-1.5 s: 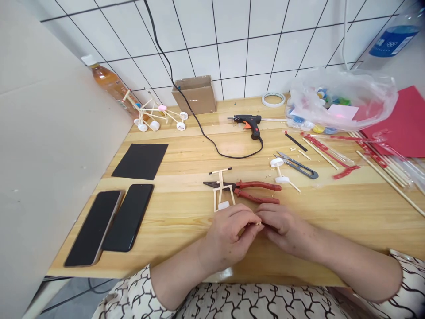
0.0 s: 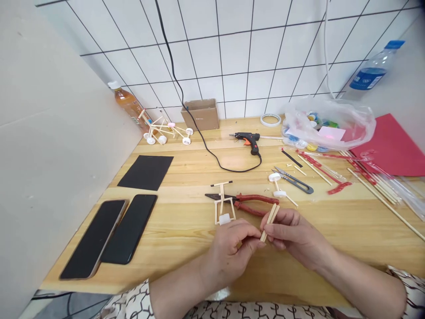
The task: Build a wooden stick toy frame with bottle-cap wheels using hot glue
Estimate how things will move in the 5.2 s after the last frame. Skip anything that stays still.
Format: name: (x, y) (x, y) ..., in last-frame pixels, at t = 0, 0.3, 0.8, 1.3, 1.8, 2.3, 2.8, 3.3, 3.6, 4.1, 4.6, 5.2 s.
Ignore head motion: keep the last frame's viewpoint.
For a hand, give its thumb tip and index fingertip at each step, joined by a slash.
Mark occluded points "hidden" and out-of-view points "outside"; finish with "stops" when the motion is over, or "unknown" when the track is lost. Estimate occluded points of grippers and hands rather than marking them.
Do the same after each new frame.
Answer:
pair of short wooden sticks: (270, 222) (270, 224) (269, 227) (272, 220) (269, 224) (270, 226) (270, 231) (302, 213) (311, 204) (314, 211) (317, 218) (317, 218)
single short wooden stick: (292, 201) (292, 201) (292, 201) (292, 201) (292, 201) (292, 201) (292, 201) (292, 201) (292, 201) (289, 199) (291, 189) (235, 233)
left hand: (263, 242)/(263, 245) (265, 242)/(262, 249) (264, 241)/(256, 253) (268, 249)/(265, 245) (263, 242)/(263, 252) (265, 244)/(262, 249) (269, 246)/(256, 257) (271, 241)/(265, 257) (271, 244)/(267, 259) (271, 248)/(267, 262) (271, 254)/(272, 265) (211, 195)/(211, 197)
right hand: (265, 228)/(264, 231) (263, 229)/(262, 234) (266, 226)/(261, 237) (269, 213)/(267, 226) (267, 216)/(265, 227) (268, 221)/(266, 232) (270, 225)/(263, 242) (295, 208)/(309, 226) (313, 207)/(321, 220) (295, 201)/(294, 205) (293, 196)/(295, 203) (232, 239)/(243, 243)

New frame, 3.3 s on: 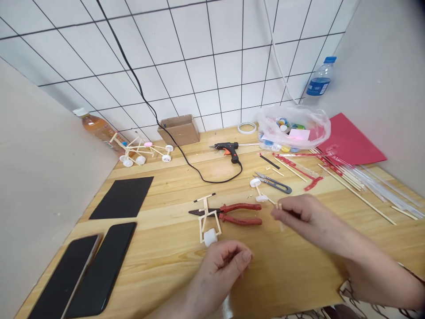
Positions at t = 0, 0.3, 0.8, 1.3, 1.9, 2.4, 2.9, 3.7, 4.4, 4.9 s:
wooden stick frame with bottle-cap wheel: (208, 218) (208, 218) (208, 218) (208, 218) (208, 221) (214, 218) (218, 217) (219, 221) stops
pair of short wooden sticks: (280, 215) (290, 203) (294, 209) (297, 215) stops
single short wooden stick: (272, 202) (272, 202) (270, 202) (266, 193) (205, 259) (192, 228) (192, 225) (191, 224) (187, 223) (187, 223)
left hand: (252, 250)/(251, 269) (254, 253)/(253, 270) (254, 257)/(254, 273) (253, 264)/(256, 276) (180, 216)/(184, 216) (181, 203)/(188, 202) (190, 206)/(197, 203) (190, 208)/(196, 208) stops
right hand: (271, 212)/(287, 227) (292, 206)/(301, 217) (276, 203)/(276, 207) (268, 199)/(273, 206) (209, 258)/(223, 259) (198, 230)/(211, 235) (201, 225)/(211, 230) (201, 223)/(209, 225) (198, 222)/(207, 226) (198, 222)/(206, 225)

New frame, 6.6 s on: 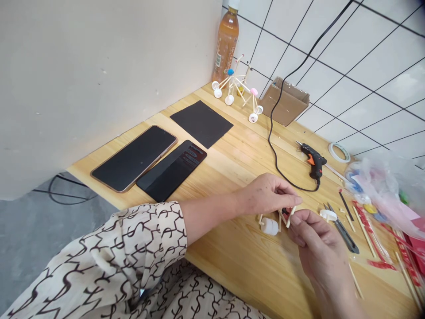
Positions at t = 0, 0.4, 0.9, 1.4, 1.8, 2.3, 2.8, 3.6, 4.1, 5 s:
wooden stick frame with bottle-cap wheel: (274, 217) (274, 215) (274, 216) (274, 217) (274, 217) (275, 217) (284, 215) (284, 214) (279, 214) (280, 200)
single short wooden stick: (291, 216) (292, 212) (292, 214) (291, 215) (291, 216) (293, 216) (297, 214) (268, 193) (270, 203) (275, 196)
red-handled pliers: (286, 212) (286, 212) (286, 212) (286, 212) (286, 212) (286, 212) (286, 212) (287, 214) (285, 213) (293, 206)
left hand: (303, 203)/(301, 208) (298, 187)/(298, 199) (306, 199)/(300, 206) (306, 201)/(303, 206) (306, 202)/(303, 207) (309, 202)/(304, 207) (311, 198)/(302, 201) (283, 206)/(266, 205) (281, 214)/(265, 213) (278, 206)/(269, 206)
right hand: (294, 217)/(291, 224) (294, 217)/(290, 222) (293, 217)/(291, 224) (294, 217)/(292, 222) (294, 217)/(292, 223) (298, 216)/(292, 223) (305, 218)/(299, 226) (294, 225)/(291, 217) (293, 226)/(289, 218) (301, 215)/(299, 210)

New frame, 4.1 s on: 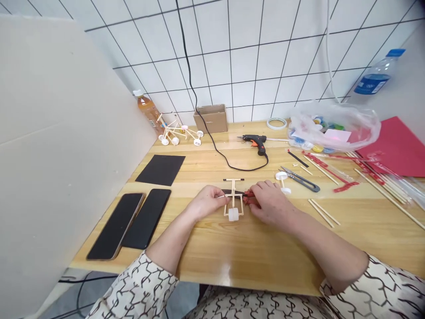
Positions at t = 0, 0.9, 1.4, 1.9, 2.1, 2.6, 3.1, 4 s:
wooden stick frame with bottle-cap wheel: (233, 199) (225, 189) (225, 192) stops
single short wooden stick: (222, 196) (216, 190) (217, 191) (231, 221) (231, 221) (232, 220) (230, 216) (229, 215)
red-handled pliers: (247, 195) (254, 185) stops
left hand: (233, 199)/(223, 206) (222, 195)/(217, 199) (224, 197)/(218, 198) (229, 228)/(232, 200) (232, 238)/(237, 205) (218, 227)/(221, 221) (222, 225)/(223, 220) (221, 220)/(223, 219)
right hand: (252, 201)/(250, 197) (256, 189)/(257, 186) (252, 188)/(258, 184) (237, 224)/(233, 222) (238, 232)/(232, 238) (243, 215)/(242, 221) (240, 214)/(239, 218) (238, 211)/(238, 214)

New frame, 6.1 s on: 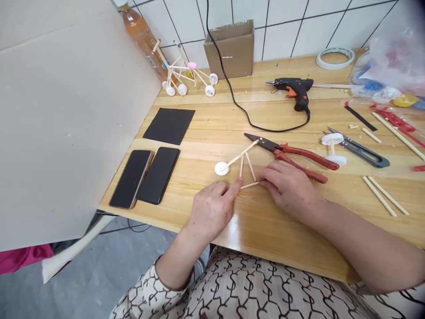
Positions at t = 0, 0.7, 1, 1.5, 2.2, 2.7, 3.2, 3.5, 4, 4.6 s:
right hand: (264, 179)/(258, 184) (261, 179)/(258, 184) (261, 178)/(258, 184) (260, 179)/(259, 184) (260, 179)/(259, 184) (260, 179)/(257, 181) (261, 179)/(256, 181) (261, 179)/(257, 181) (261, 179)/(256, 178) (262, 179)/(253, 175)

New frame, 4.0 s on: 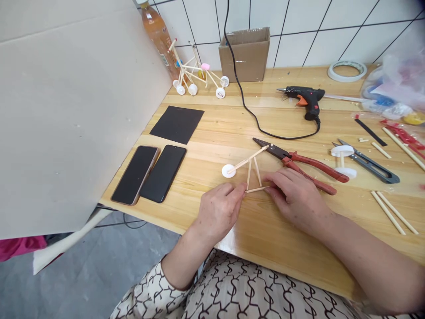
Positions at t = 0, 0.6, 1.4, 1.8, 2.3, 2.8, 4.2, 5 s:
wooden stick frame with bottle-cap wheel: (248, 159) (248, 159) (248, 159) (258, 159) (255, 158) (256, 157) (253, 158) (253, 159)
left hand: (243, 194)/(246, 186) (242, 194)/(249, 182) (249, 167)/(263, 163) (253, 170)/(262, 166) (252, 170)/(259, 168) (253, 170)/(258, 168) (247, 180)/(257, 169) (247, 181)/(257, 168)

